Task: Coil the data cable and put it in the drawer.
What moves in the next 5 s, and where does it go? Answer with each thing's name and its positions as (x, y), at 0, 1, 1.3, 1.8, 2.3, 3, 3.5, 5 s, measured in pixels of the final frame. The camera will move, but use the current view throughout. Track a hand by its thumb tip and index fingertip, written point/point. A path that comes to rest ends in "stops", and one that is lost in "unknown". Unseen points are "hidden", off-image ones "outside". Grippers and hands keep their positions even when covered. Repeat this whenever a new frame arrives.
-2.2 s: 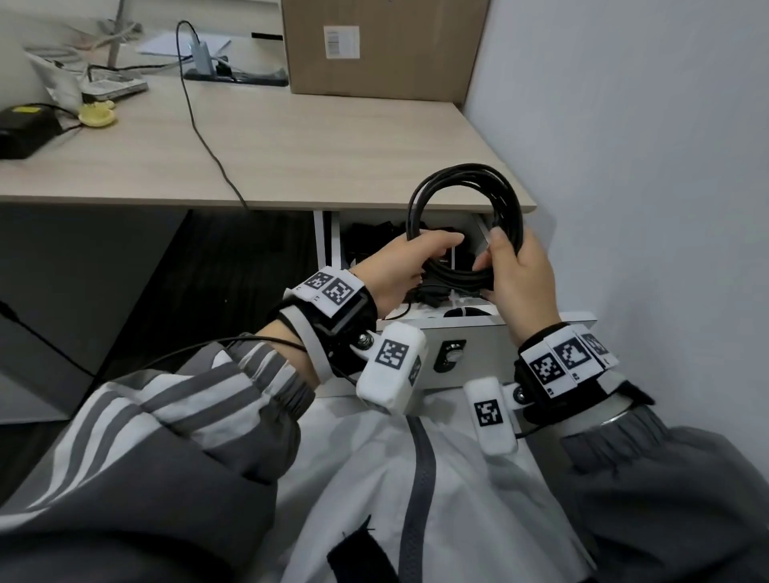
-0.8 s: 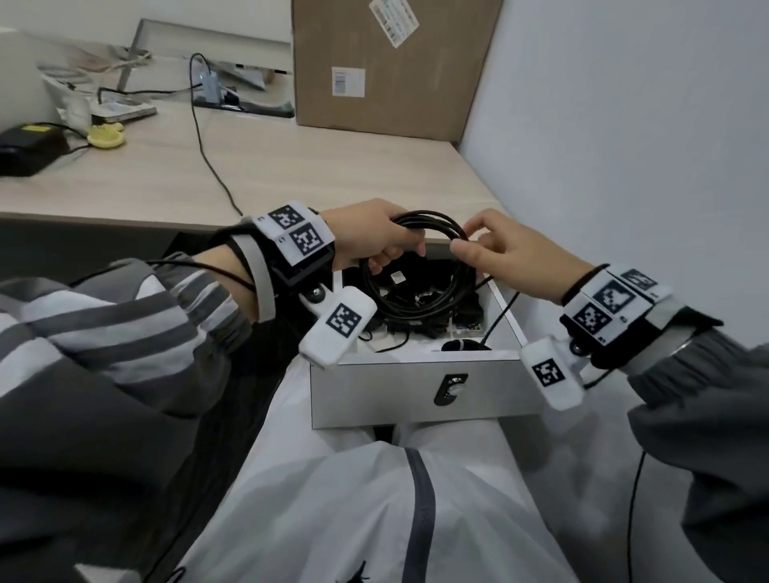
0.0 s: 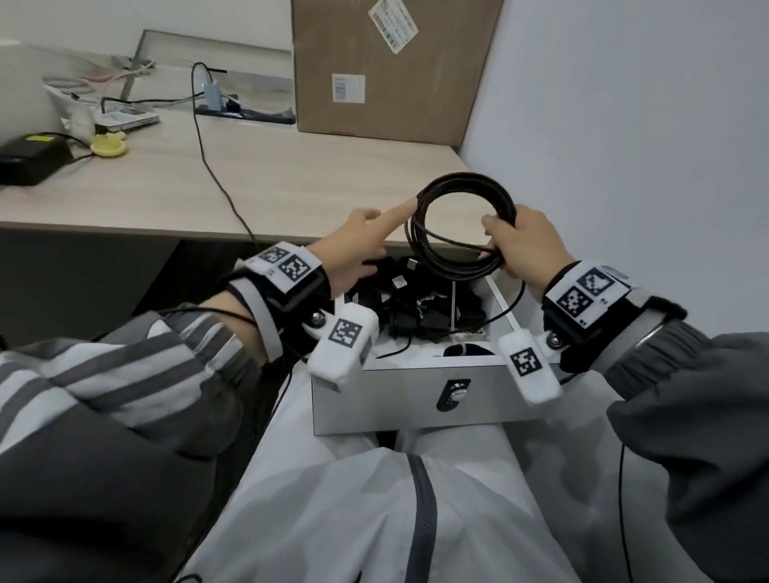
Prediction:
black coiled data cable: (461, 226) (395, 214) (392, 252) (416, 299) (417, 315) (435, 222) (414, 227) (428, 281)
left hand: (417, 202)/(389, 212) (366, 203)/(367, 204) (380, 219)/(379, 223) (439, 265)/(434, 268) (426, 277)/(426, 202) (407, 213)/(415, 226) (389, 195)/(394, 214) (465, 226)/(448, 266)
right hand: (484, 216)/(485, 232) (460, 290)/(461, 313) (465, 262)/(465, 273) (424, 280)/(436, 281) (430, 274)/(421, 258) (467, 225)/(468, 228) (429, 291)/(423, 269) (441, 240)/(448, 253)

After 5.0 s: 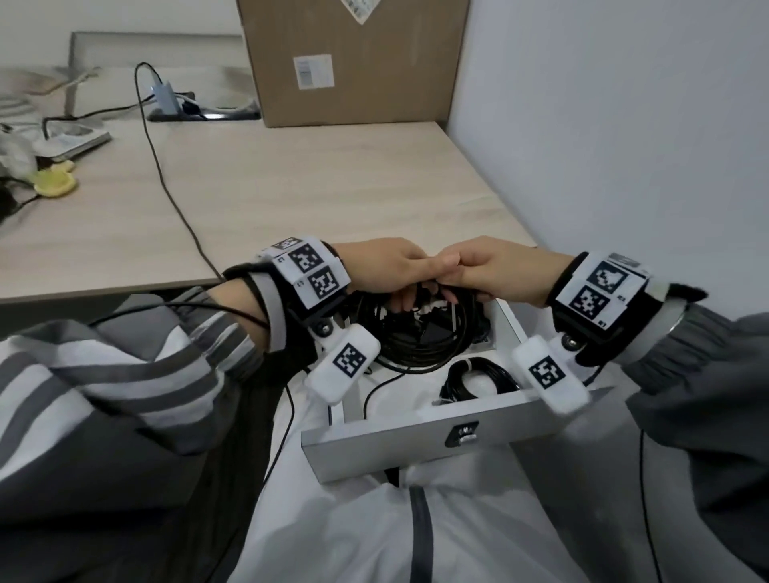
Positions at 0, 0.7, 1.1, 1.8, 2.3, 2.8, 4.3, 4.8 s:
black coiled data cable: (421, 325) (407, 268) (406, 264) (393, 260) (392, 282) (416, 328) (390, 344) (403, 368)
white zip tie: hidden hidden hidden hidden (487, 255) (438, 304) (417, 303) (427, 329)
left hand: (457, 258)/(442, 302) (419, 194)/(422, 244) (406, 203)/(407, 238) (380, 206)/(397, 231) (350, 235)/(375, 249) (373, 272)/(392, 304) (377, 273)/(386, 250) (408, 297)/(425, 266)
right hand: (431, 274)/(441, 293) (417, 217)/(420, 209) (407, 202)/(407, 204) (463, 220)/(467, 221) (455, 223)/(448, 224) (454, 302)/(455, 314) (467, 294)/(455, 284) (442, 279)/(430, 280)

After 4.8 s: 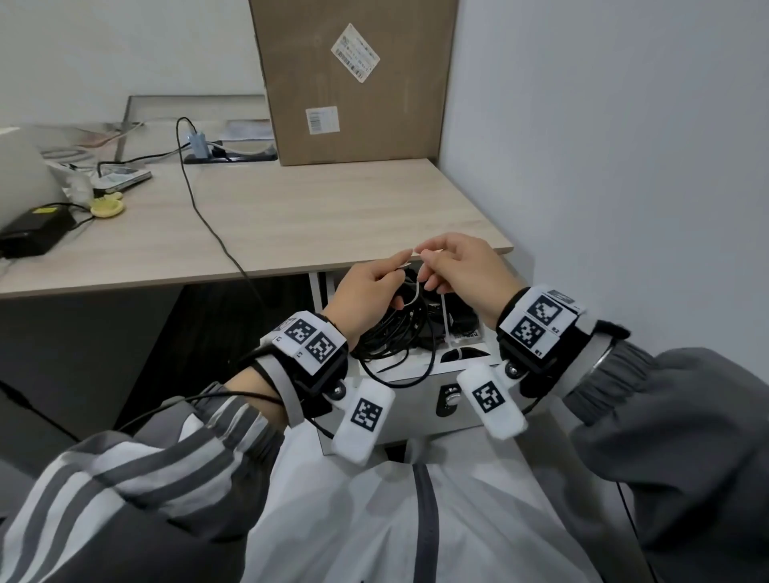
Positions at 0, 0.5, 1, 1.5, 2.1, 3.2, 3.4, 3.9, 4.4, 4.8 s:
black coiled data cable: (395, 331) (402, 338) (394, 339) (396, 339) (388, 331) (394, 338) (397, 339) (402, 347) (407, 345) (426, 330)
white zip tie: (415, 296) (427, 312) (418, 323) (413, 317) (402, 310) (415, 309) (418, 312) (425, 318) (433, 316) (438, 295)
left hand: (398, 269)/(412, 246) (406, 274)/(421, 262) (386, 274)/(401, 262) (383, 275)/(397, 262) (360, 277)/(367, 293) (393, 265)/(410, 255) (403, 262)/(421, 254) (412, 273)/(437, 265) (418, 275)/(435, 280) (423, 267)/(430, 285)
right hand: (424, 251)/(415, 253) (437, 256)/(428, 243) (430, 275)/(438, 287) (435, 283)/(431, 281) (443, 307)/(437, 305) (421, 265)/(417, 254) (417, 269)/(414, 260) (418, 264)/(417, 265) (421, 262)/(423, 266) (435, 243)/(435, 245)

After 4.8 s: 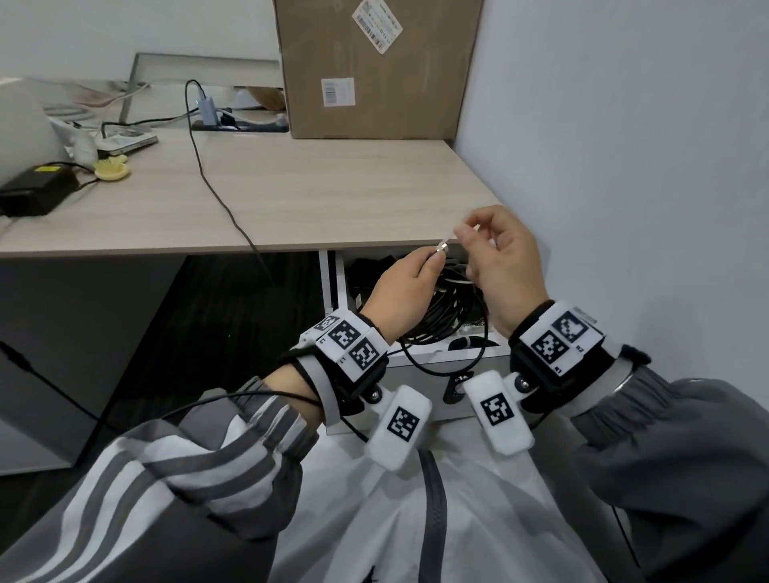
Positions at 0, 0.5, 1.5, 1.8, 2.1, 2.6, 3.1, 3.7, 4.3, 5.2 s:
black coiled data cable: (441, 316) (434, 306) (435, 314) (433, 321) (430, 323) (443, 322) (432, 318) (426, 318) (423, 320) (433, 323)
white zip tie: (457, 281) (470, 294) (481, 305) (473, 306) (463, 304) (461, 307) (415, 325) (415, 318) (413, 321) (453, 299)
left hand: (442, 251)/(448, 270) (398, 249)/(419, 263) (390, 272)/(407, 277) (451, 239)/(453, 238) (448, 246)/(426, 274) (454, 243)/(454, 266) (416, 243)/(432, 252) (409, 242)/(419, 253) (400, 242)/(414, 241) (419, 241)/(433, 228)
right hand: (457, 226)/(459, 228) (493, 247)/(500, 251) (468, 254)/(462, 269) (457, 257)/(452, 266) (454, 241)/(450, 245) (453, 232)/(453, 237) (453, 262)/(457, 282) (426, 349)/(434, 325) (445, 324)/(443, 325) (446, 246)/(459, 258)

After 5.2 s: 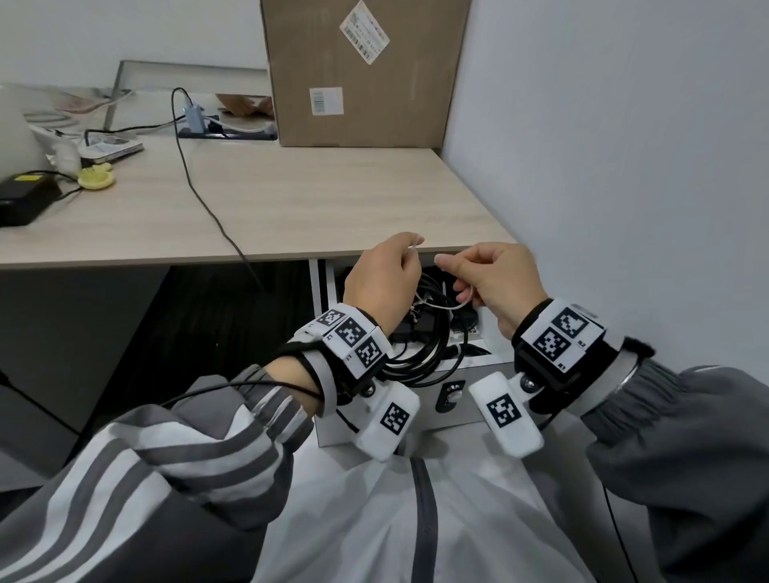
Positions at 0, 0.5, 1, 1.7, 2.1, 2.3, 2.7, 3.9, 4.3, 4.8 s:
black coiled data cable: (424, 331) (419, 330) (420, 332) (419, 336) (419, 336) (419, 340) (424, 356) (422, 354) (392, 335) (396, 292)
white zip tie: (443, 307) (444, 297) (449, 296) (449, 296) (450, 299) (447, 306) (455, 311) (461, 273) (436, 257) (356, 184)
left hand: (409, 250)/(423, 237) (409, 250)/(426, 233) (424, 250)/(439, 245) (425, 250)/(435, 257) (427, 249)/(427, 270) (431, 248)/(427, 264) (443, 259)/(435, 279) (433, 284)/(438, 303) (405, 263)/(397, 286) (363, 230)/(369, 251)
right hand: (436, 256)/(449, 267) (447, 244)/(446, 237) (449, 239)/(450, 232) (448, 235)/(450, 231) (445, 239)/(447, 234) (441, 248)/(442, 244) (453, 254)/(449, 259) (505, 237)/(503, 238) (488, 222)/(485, 226) (431, 278)/(414, 297)

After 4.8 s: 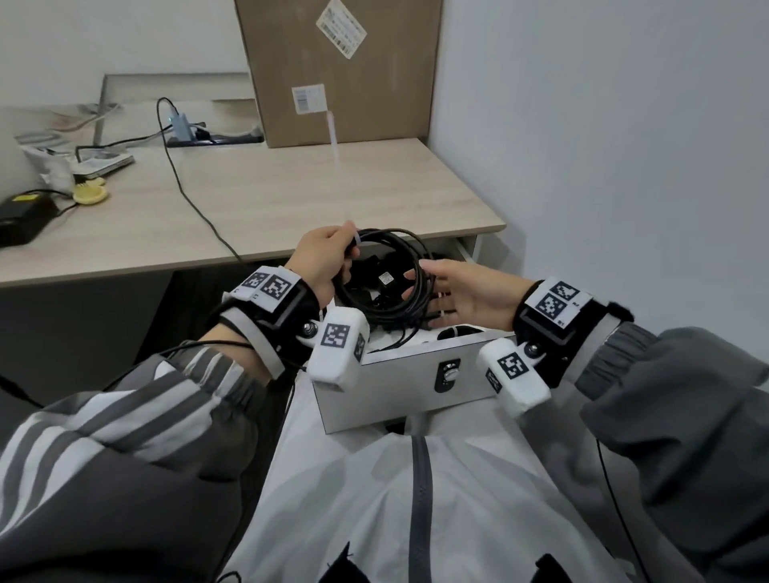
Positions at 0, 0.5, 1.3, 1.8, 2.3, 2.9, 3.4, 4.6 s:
black coiled data cable: (384, 278) (405, 282) (400, 326) (406, 329) (407, 332) (407, 332) hidden hidden
white zip tie: (340, 178) (356, 230) (370, 304) (352, 276) (367, 295) hidden hidden hidden
white desk drawer with lock: (423, 362) (423, 362) (423, 362) (423, 362) (424, 360) (411, 312) (393, 275) (389, 263)
left hand: (351, 222)/(358, 241) (368, 253)/(379, 251) (368, 277)/(369, 290) (385, 318)/(384, 325) (363, 270)/(361, 268) (395, 275)/(377, 296) (359, 230)/(370, 231) (318, 231)/(333, 208)
right hand: (418, 263)/(405, 283) (437, 273)/(433, 278) (432, 333)/(437, 343) (434, 300)/(437, 312) (452, 376)/(461, 382) (421, 310)/(437, 324) (395, 268)/(409, 279) (389, 262)/(399, 277)

